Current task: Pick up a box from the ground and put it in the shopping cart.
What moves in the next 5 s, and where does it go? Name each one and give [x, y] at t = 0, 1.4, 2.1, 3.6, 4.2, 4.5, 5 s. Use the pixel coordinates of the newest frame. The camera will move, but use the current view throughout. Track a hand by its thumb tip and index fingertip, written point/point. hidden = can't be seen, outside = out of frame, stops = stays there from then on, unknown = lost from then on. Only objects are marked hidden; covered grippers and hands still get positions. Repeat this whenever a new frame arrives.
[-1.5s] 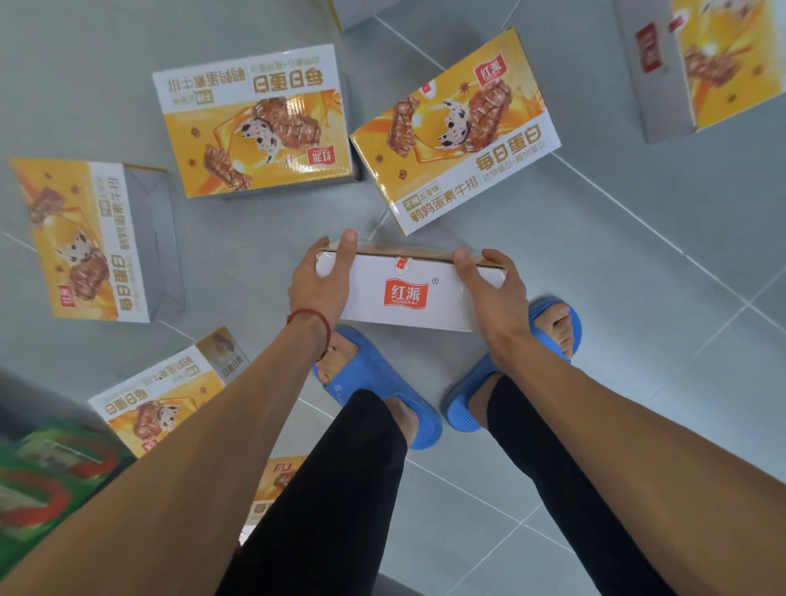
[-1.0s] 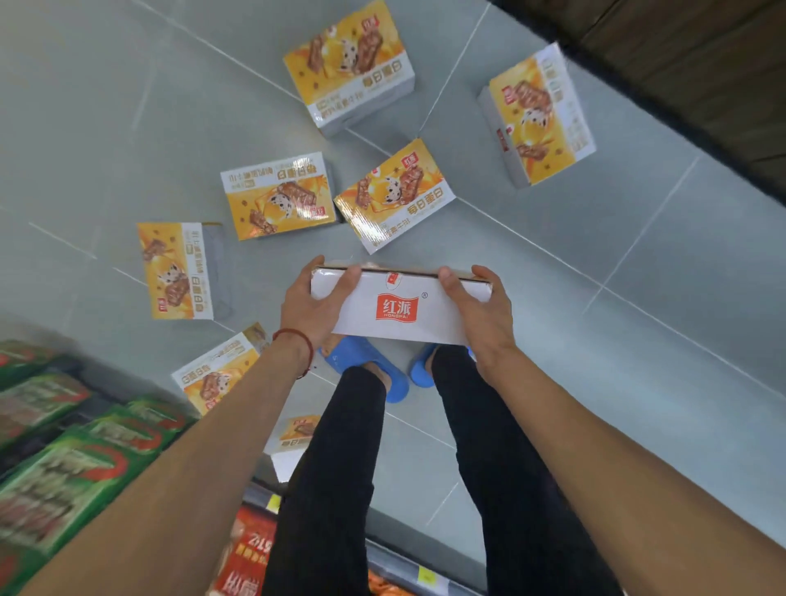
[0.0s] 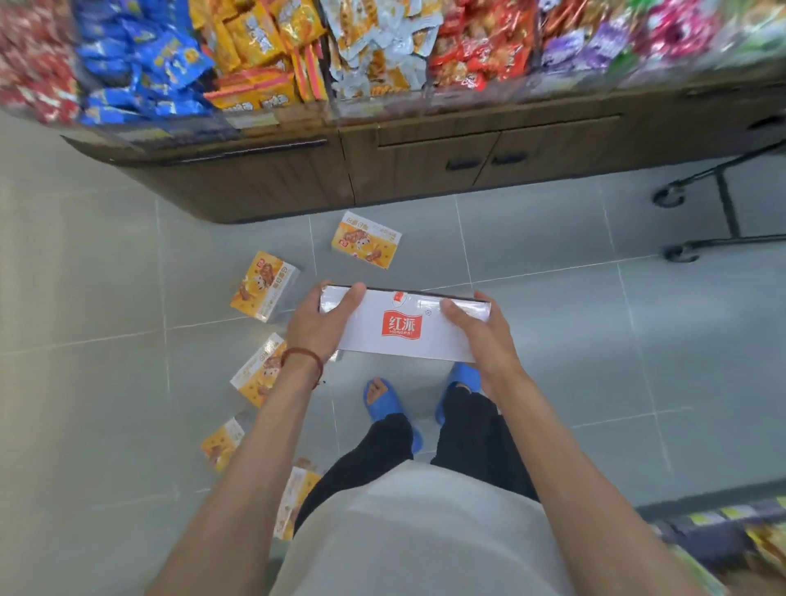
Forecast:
yellow and white snack box: [403, 323] outside outside outside outside outside outside
left hand: [362, 280]/[347, 289] outside outside outside outside outside outside
right hand: [444, 304]/[469, 294] outside outside outside outside outside outside

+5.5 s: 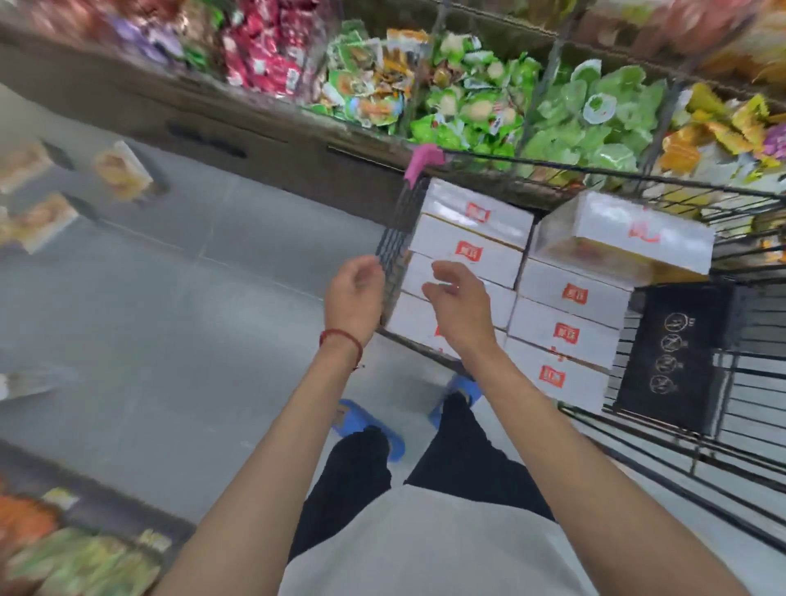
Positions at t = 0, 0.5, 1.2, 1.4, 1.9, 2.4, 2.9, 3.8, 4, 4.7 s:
yellow and white snack box: [124, 172] [124, 172] [124, 172] [124, 172] [124, 172] [124, 172] [124, 172] [126, 169] [133, 173] [103, 186]
left hand: [378, 273]/[381, 263] [101, 337]/[105, 325] outside outside outside outside outside [109, 158]/[101, 152] [115, 160]/[110, 159] [81, 167]/[85, 179]
right hand: [427, 283]/[431, 266] [149, 319]/[149, 299] outside outside outside outside outside [138, 168]/[163, 180] [146, 173]/[171, 187] [110, 174]/[127, 183]

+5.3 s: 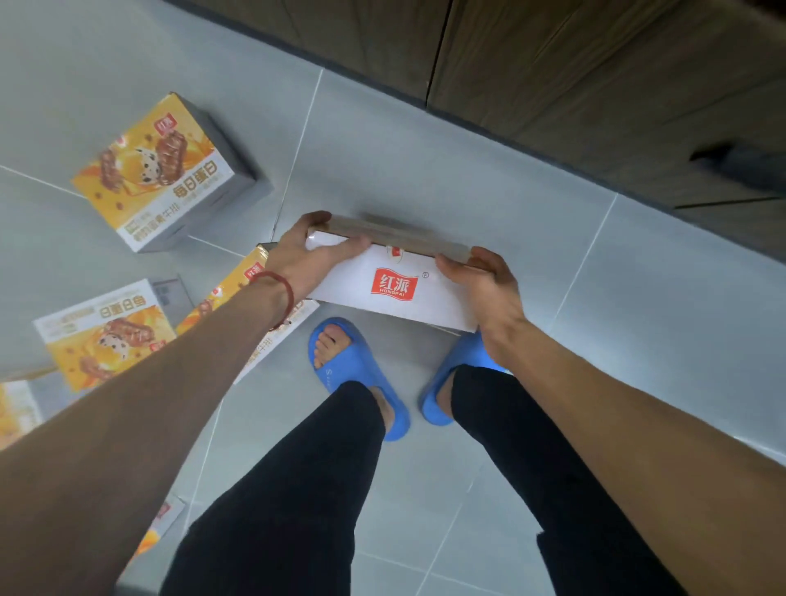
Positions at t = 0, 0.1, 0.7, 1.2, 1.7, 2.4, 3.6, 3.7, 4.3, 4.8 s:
yellow and white snack box: [393, 275] [404, 296] outside hidden hidden hidden hidden hidden hidden outside
right hand: [432, 255]/[465, 247] [454, 271]/[486, 260] unknown

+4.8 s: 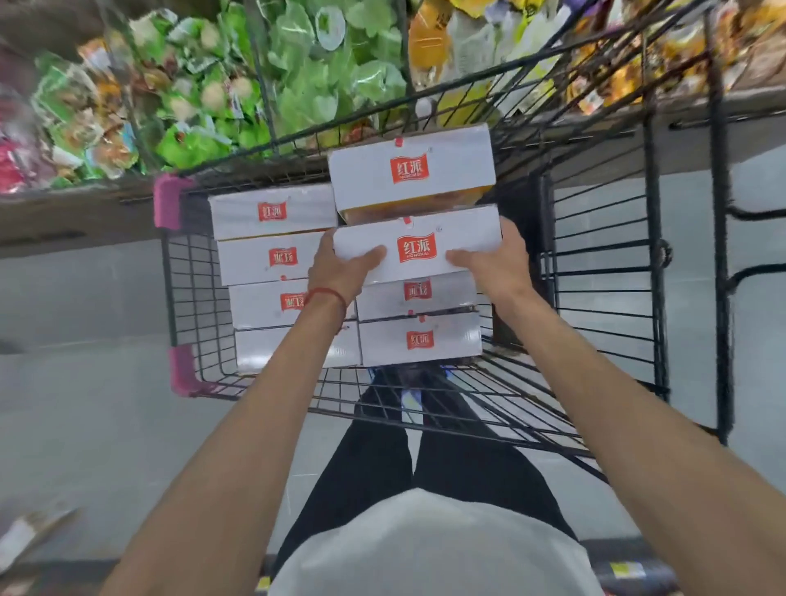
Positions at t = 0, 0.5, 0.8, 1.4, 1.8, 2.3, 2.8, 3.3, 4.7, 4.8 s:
left hand: [386, 242]/[348, 233] [379, 229]/[349, 219] [354, 260]/[323, 238] [257, 402]/[248, 388] [184, 570]/[180, 551] outside outside outside outside outside
right hand: [445, 254]/[479, 221] [439, 243]/[477, 210] [439, 257]/[467, 230] [327, 393]/[320, 357] [227, 507]/[209, 479] outside outside outside outside outside

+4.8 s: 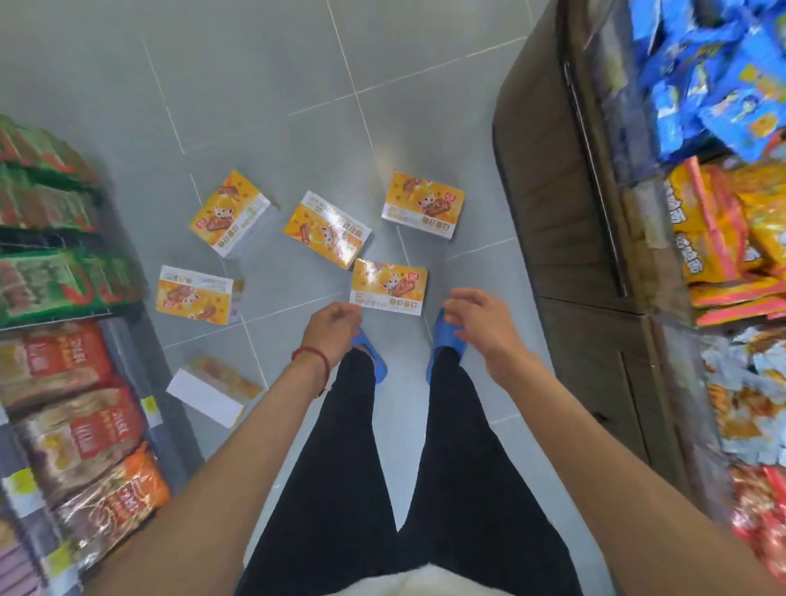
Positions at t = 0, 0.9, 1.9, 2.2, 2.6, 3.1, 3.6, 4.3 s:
yellow and white snack box: [388, 286] [390, 286] [398, 289] [398, 290] [406, 295] [442, 288] [464, 373] outside
left hand: [360, 316]/[365, 314] [375, 263]/[359, 279] [382, 281]/[365, 282] [385, 280]/[364, 270] [393, 284]/[370, 267] [405, 261]/[387, 233] [451, 322]/[454, 279] outside
right hand: [448, 305]/[446, 298] [422, 271]/[417, 278] [408, 281]/[433, 269] [409, 283]/[427, 267] [421, 289]/[441, 273] [480, 284]/[513, 267] [523, 427]/[570, 425] outside

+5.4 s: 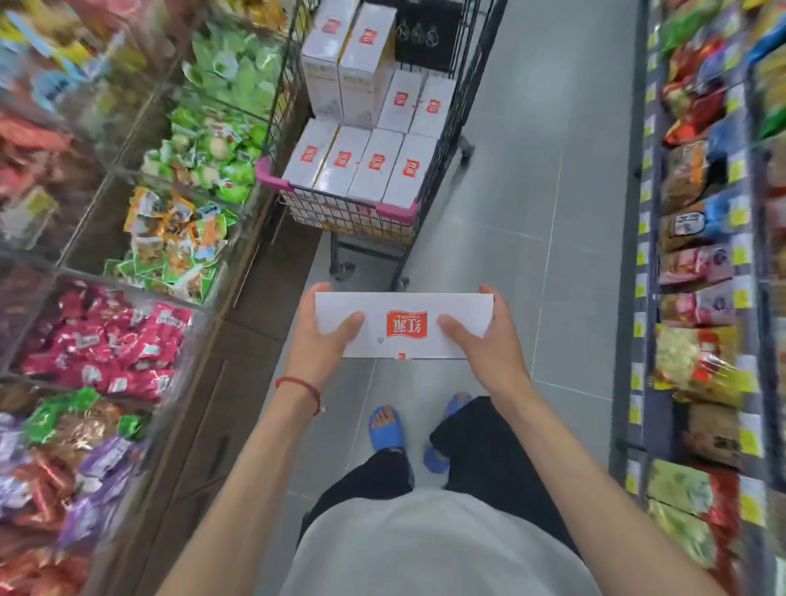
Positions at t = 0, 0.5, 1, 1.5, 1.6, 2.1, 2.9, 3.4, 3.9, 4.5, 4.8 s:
yellow and white snack box: [405, 324] [452, 199] [439, 106] [411, 65] [408, 65] [410, 81] [399, 96] [399, 90] [389, 84] stops
left hand: [358, 312]/[333, 286] [439, 148]/[408, 140] [428, 51]/[402, 44] [398, 1]/[370, 21] [396, 2]/[366, 23] [402, 35]/[380, 61] [387, 57]/[369, 78] [390, 60]/[371, 88] [462, 80]/[449, 92] [549, 239]/[537, 251] [577, 348]/[567, 359]
right hand: [442, 315]/[478, 286] [509, 151]/[535, 128] [498, 23]/[511, 7] outside outside [431, 1]/outside [411, 33]/[398, 22] [420, 33]/[409, 18] [452, 46]/[437, 48] [510, 199]/[500, 210] [523, 298]/[516, 311]

